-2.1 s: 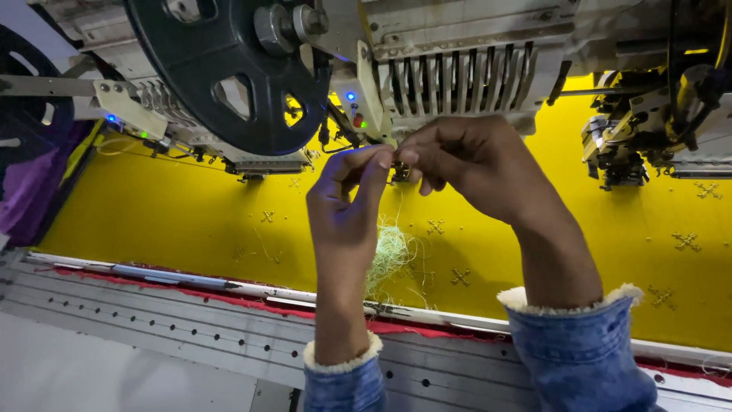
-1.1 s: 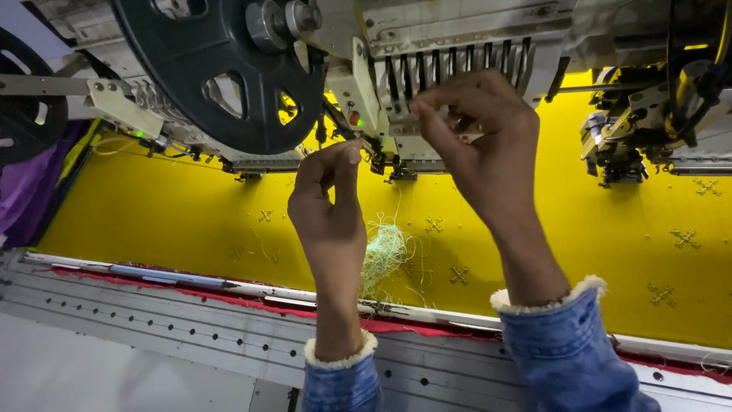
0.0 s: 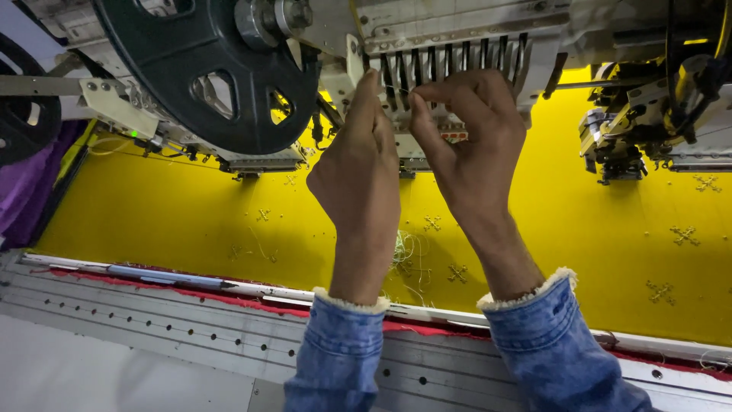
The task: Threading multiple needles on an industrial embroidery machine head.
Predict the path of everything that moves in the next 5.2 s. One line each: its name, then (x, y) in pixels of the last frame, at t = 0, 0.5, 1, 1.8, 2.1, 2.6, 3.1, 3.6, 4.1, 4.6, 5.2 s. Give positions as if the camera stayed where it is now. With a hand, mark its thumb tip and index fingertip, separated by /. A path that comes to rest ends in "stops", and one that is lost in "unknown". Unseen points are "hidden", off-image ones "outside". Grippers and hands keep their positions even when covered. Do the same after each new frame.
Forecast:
thin pale embroidery thread: (397, 89) (397, 90) (396, 89) (394, 89) (395, 93) (387, 161) (404, 150) (398, 126) stops
left hand: (382, 114)/(371, 75) (382, 109)/(372, 74) (384, 108)/(373, 75) (384, 102)/(378, 87) (398, 108)/(386, 114) (394, 181)/(398, 171) (397, 162)/(402, 153) (392, 141)/(405, 130) (387, 141)/(405, 124) (392, 141)/(407, 122) (395, 138)/(404, 123)
right hand: (415, 97)/(419, 90) (414, 97)/(421, 91) (411, 98)/(417, 88) (408, 100)/(414, 84) (409, 101)/(415, 83) (415, 191)/(380, 167) (415, 150)/(409, 141) (402, 127)/(398, 113) (394, 127)/(396, 119) (404, 126)/(395, 120) (397, 126)/(389, 121)

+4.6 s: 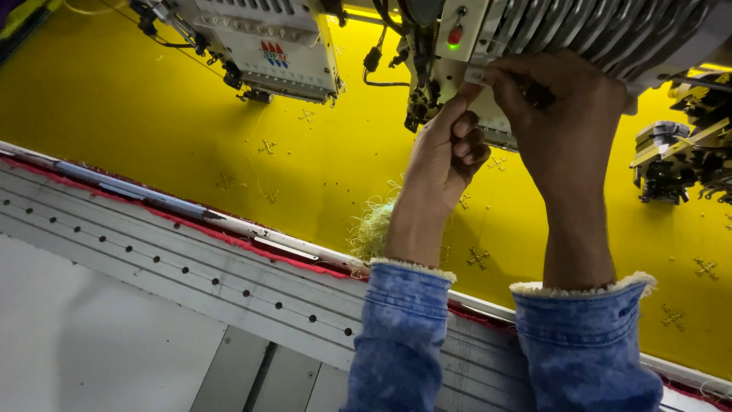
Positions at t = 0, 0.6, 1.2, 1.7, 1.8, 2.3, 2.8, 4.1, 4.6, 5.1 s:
thin pale embroidery thread: (482, 77) (480, 75) (471, 92) (469, 156) (465, 143) (470, 127) (470, 123) (463, 139) (442, 123) (461, 164)
left hand: (470, 95)/(482, 80) (468, 94)/(477, 81) (475, 109)/(468, 130) (462, 156)/(467, 162) (455, 143)/(449, 165) (448, 146)/(461, 134) (453, 140)/(460, 142) (438, 151)/(448, 147) (436, 127)/(436, 135) (460, 157)/(461, 159)
right hand: (498, 79)/(493, 67) (491, 76)/(486, 66) (497, 89)/(486, 75) (477, 166)/(473, 164) (490, 141)/(475, 147) (490, 113)/(483, 114) (493, 111)/(484, 114) (487, 133)/(484, 134) (469, 160)/(457, 120) (472, 174)/(460, 172)

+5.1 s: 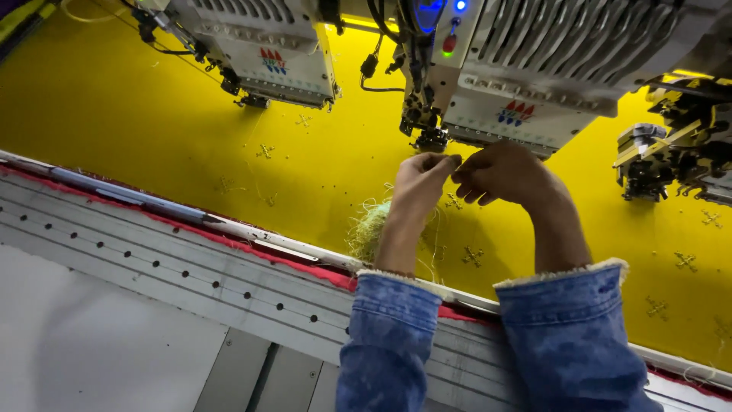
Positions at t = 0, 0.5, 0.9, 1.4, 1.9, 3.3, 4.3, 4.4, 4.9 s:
thin pale embroidery thread: (456, 167) (460, 143) (458, 136) (460, 134) (466, 129) (459, 128) (454, 131) stops
left hand: (456, 160)/(456, 162) (446, 149)/(450, 158) (448, 143)/(455, 150) (443, 147)/(451, 149) (450, 143)/(455, 151) (450, 141)/(457, 145) (450, 141)/(457, 147) (450, 139)/(457, 148) (448, 140)/(449, 154)
right hand: (467, 177)/(456, 176) (477, 140)/(477, 134) (475, 135)/(480, 126) (475, 128)/(477, 121) (482, 121)/(485, 113) (471, 122)/(475, 114) (466, 127)/(476, 122) (465, 131)/(468, 124) (457, 130)/(461, 126)

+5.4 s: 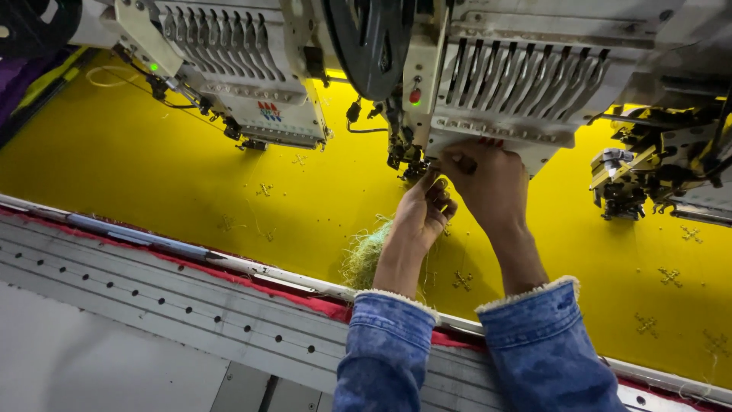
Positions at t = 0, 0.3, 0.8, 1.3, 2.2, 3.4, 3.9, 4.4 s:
thin pale embroidery thread: (437, 160) (437, 161) (435, 163) (433, 163) (435, 162) hidden hidden (539, 264)
left hand: (434, 170)/(437, 178) (430, 173)/(438, 177) (428, 173)/(440, 176) (431, 168)/(435, 179) (431, 169)/(442, 174) (399, 272)/(385, 304) unknown
right hand: (445, 157)/(451, 154) (446, 152)/(452, 155) (444, 159)/(448, 159) (444, 159)/(447, 162) (445, 158)/(449, 161) (442, 221)/(428, 206) outside (576, 298)/(580, 312)

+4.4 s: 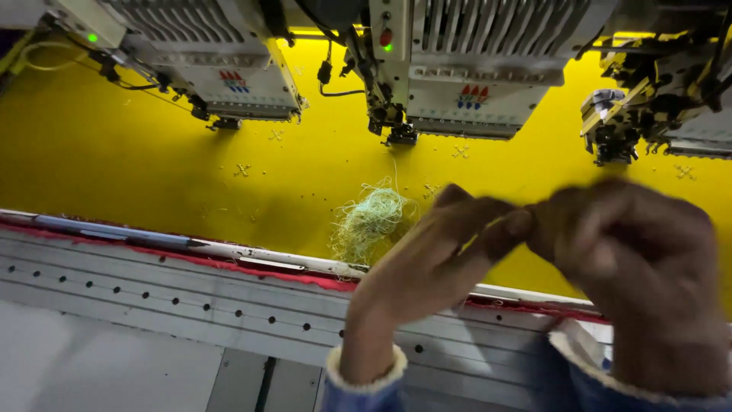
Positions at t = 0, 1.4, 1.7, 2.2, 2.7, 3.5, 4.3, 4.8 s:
thin pale embroidery thread: (528, 215) (423, 198) (420, 201) (464, 176) (463, 177) (422, 196) (390, 176) (392, 178)
left hand: (522, 234)/(536, 215) (405, 203)/(427, 205) (405, 197)/(418, 215) (407, 200)/(410, 180) (395, 182)/(396, 164) (421, 194)/(422, 192) (378, 175)/(388, 187) (379, 174)/(382, 174)
right hand: (571, 248)/(576, 263) (433, 202)/(425, 199) (432, 206)/(422, 203) (466, 177)/(458, 173) (470, 183)/(462, 179) (416, 216)/(417, 194) (405, 176)/(399, 179) (405, 181)/(401, 180)

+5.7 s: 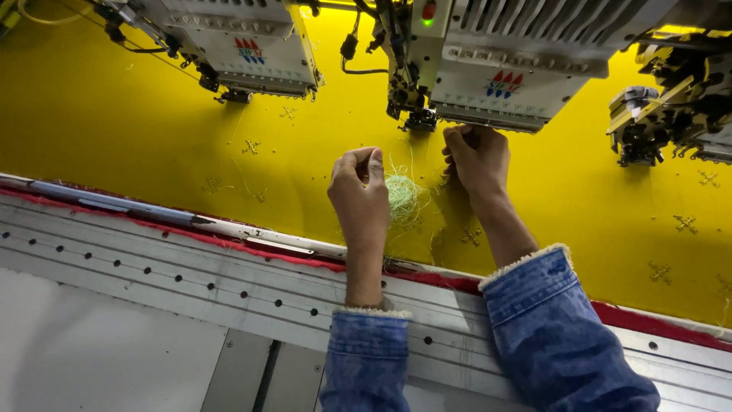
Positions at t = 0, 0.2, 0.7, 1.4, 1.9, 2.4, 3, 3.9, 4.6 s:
left hand: (375, 153)/(373, 153) (374, 154)/(372, 154) (375, 155)/(372, 153) (376, 155)/(374, 155) (383, 159)/(381, 154) (419, 151)/(427, 115) stops

